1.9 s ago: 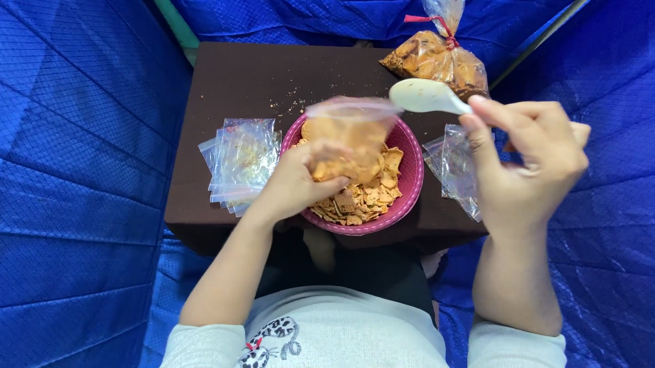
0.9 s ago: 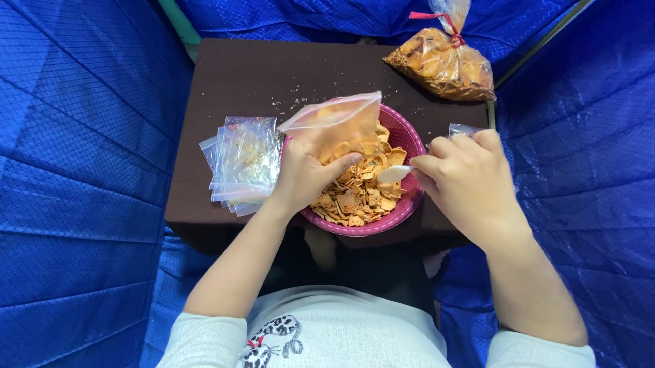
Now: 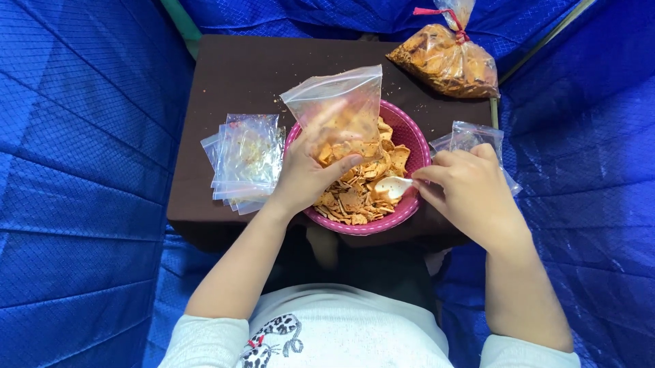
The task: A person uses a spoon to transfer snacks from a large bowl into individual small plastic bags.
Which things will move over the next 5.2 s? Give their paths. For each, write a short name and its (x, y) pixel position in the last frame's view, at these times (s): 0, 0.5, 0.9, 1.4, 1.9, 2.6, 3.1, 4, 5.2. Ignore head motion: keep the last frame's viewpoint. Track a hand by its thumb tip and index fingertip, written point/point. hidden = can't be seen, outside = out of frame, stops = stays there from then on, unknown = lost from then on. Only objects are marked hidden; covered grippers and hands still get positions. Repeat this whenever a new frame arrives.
white plastic spoon: (397, 186) (397, 187) (387, 193) (390, 183) (411, 166) (401, 61) (400, 82) (404, 114) (361, 174)
small zip bag with snacks: (338, 112) (341, 113) (340, 111) (340, 110) (341, 111) (360, 131) (361, 135) (362, 137) (329, 108)
left hand: (366, 153)/(358, 134) (368, 157)/(356, 130) (367, 161)/(360, 138) (361, 160)/(350, 111) (359, 160)/(348, 109) (368, 180)/(367, 123) (369, 183)/(368, 126) (365, 171)/(353, 126) (352, 148)/(330, 98)
right hand: (412, 188)/(417, 177) (413, 185)/(414, 179) (400, 190)/(399, 183) (406, 182)/(405, 176) (434, 168)/(430, 162) (431, 65)/(433, 55) (426, 81)/(431, 76) (423, 100)/(434, 99) (381, 176)/(382, 172)

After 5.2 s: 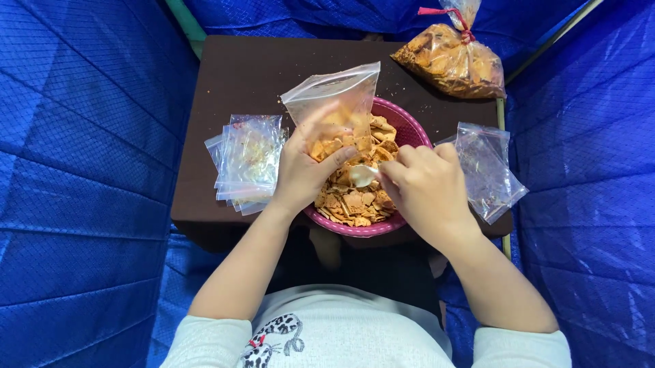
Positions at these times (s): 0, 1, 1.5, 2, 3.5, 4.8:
white plastic spoon: (365, 175) (374, 176) (374, 183) (378, 185) (377, 184) (418, 93)
small zip bag with snacks: (334, 108) (339, 116) (340, 115) (342, 116) (339, 112) (363, 137)
left hand: (357, 149)/(335, 98) (361, 154)/(345, 111) (363, 153)/(348, 116) (364, 151)/(351, 128) (360, 152)/(339, 100) (355, 149)/(360, 128)
right hand: (386, 177)/(387, 173) (391, 177)/(389, 173) (390, 185)/(394, 182) (398, 182)/(399, 180) (396, 183)/(395, 179) (441, 90)/(444, 80)

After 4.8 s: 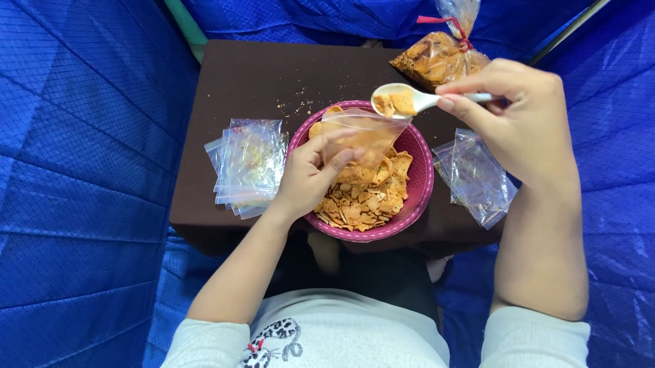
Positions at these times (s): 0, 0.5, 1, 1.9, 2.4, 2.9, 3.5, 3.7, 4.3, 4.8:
white plastic spoon: (414, 100) (410, 99) (389, 106) (358, 121) (371, 114) (371, 115) (395, 113) (385, 120) (374, 125) (372, 125)
small zip bag with snacks: (360, 143) (362, 146) (361, 143) (362, 142) (368, 137) (369, 137) (343, 110) (337, 111) (331, 101) (331, 99)
left hand: (352, 155)/(358, 134) (354, 155)/(357, 131) (355, 156)/(356, 131) (365, 174)/(352, 122) (368, 179)/(359, 136) (368, 178)/(367, 134) (345, 150)/(336, 123) (345, 147)/(332, 127) (341, 141)/(330, 112) (339, 141)/(329, 108)
right hand: (437, 98)/(440, 88) (428, 96)/(436, 86) (404, 104)/(410, 97) (377, 117)/(386, 108) (376, 109)/(404, 107) (394, 104)/(403, 100) (433, 119)/(432, 94) (425, 123)/(415, 105) (392, 139)/(390, 127) (391, 141)/(390, 125)

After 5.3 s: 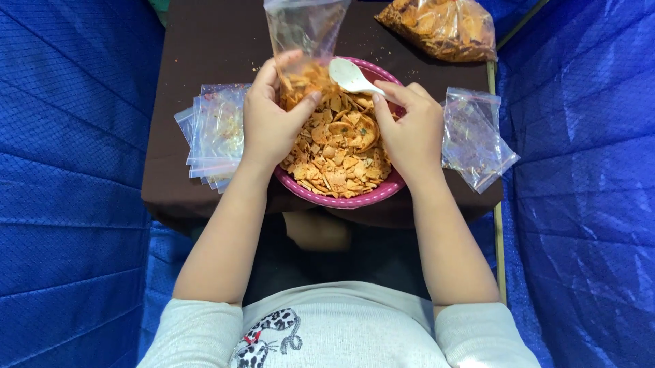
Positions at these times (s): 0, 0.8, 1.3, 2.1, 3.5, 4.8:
white plastic spoon: (355, 80) (355, 79) (354, 79) (353, 79) (348, 80) (352, 133)
small zip bag with snacks: (304, 47) (303, 48) (303, 48) (304, 43) (298, 46) (316, 61)
left hand: (318, 97)/(304, 57) (314, 95)/(300, 57) (314, 94)/(301, 54) (314, 98)/(301, 54) (311, 95)/(290, 44) (327, 107)/(312, 57)
right hand: (377, 95)/(374, 82) (377, 94)/(375, 86) (378, 93)/(374, 85) (376, 92)/(374, 85) (373, 97)/(369, 82) (386, 137)/(372, 129)

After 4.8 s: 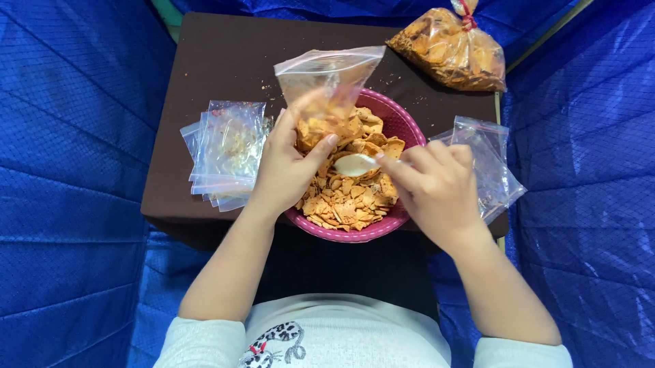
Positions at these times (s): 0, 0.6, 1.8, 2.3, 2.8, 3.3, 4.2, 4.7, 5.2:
white plastic spoon: (360, 165) (349, 172) (381, 163) (348, 180) (348, 182) (341, 175) (344, 181) (345, 170) (389, 160)
left hand: (336, 139)/(324, 91) (340, 143)/(327, 104) (334, 140)/(325, 97) (338, 141)/(327, 106) (339, 142)/(325, 109) (339, 143)/(327, 110) (333, 145)/(320, 111) (330, 140)/(319, 100) (336, 144)/(324, 98)
right hand: (395, 170)/(380, 162) (374, 176)/(370, 172) (410, 169)/(403, 161) (369, 178)/(371, 177) (368, 187)/(369, 183) (360, 178)/(359, 176) (359, 180)/(362, 177) (363, 174)/(361, 165) (405, 164)/(402, 157)

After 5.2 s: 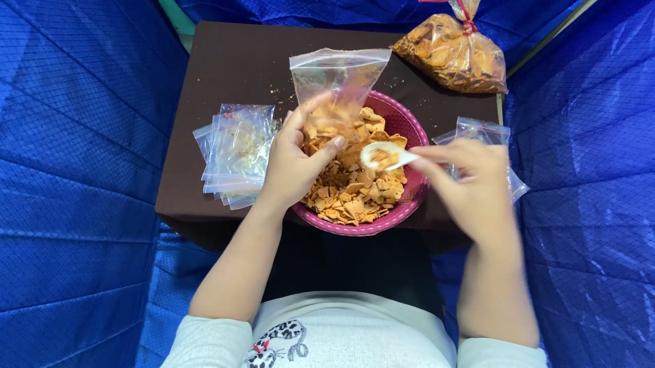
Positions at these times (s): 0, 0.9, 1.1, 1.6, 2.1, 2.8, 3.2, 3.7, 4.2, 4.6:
white plastic spoon: (395, 156) (406, 39) (407, 43) (379, 86) (361, 112) (378, 133) (382, 104) (417, 136) (320, 186) (368, 171)
small zip bag with snacks: (337, 92) (356, 95) (360, 97) (358, 111) (356, 131) (359, 135) (359, 130) (316, 86) (316, 87) (338, 103)
left hand: (343, 141)/(332, 98) (347, 144)/(339, 102) (350, 145)/(342, 103) (356, 153)/(347, 114) (363, 161)/(353, 127) (362, 164)/(360, 127) (361, 161)/(356, 132) (331, 129)/(322, 96) (330, 126)/(320, 93) (345, 136)/(337, 115)
right hand: (410, 160)/(407, 153) (437, 35)/(430, 26) (436, 37)/(429, 25) (399, 77)/(401, 64) (383, 96)/(387, 97) (434, 104)/(414, 129) (433, 97)/(414, 100) (474, 146)/(447, 147) (338, 190)/(339, 190) (396, 180)/(394, 174)

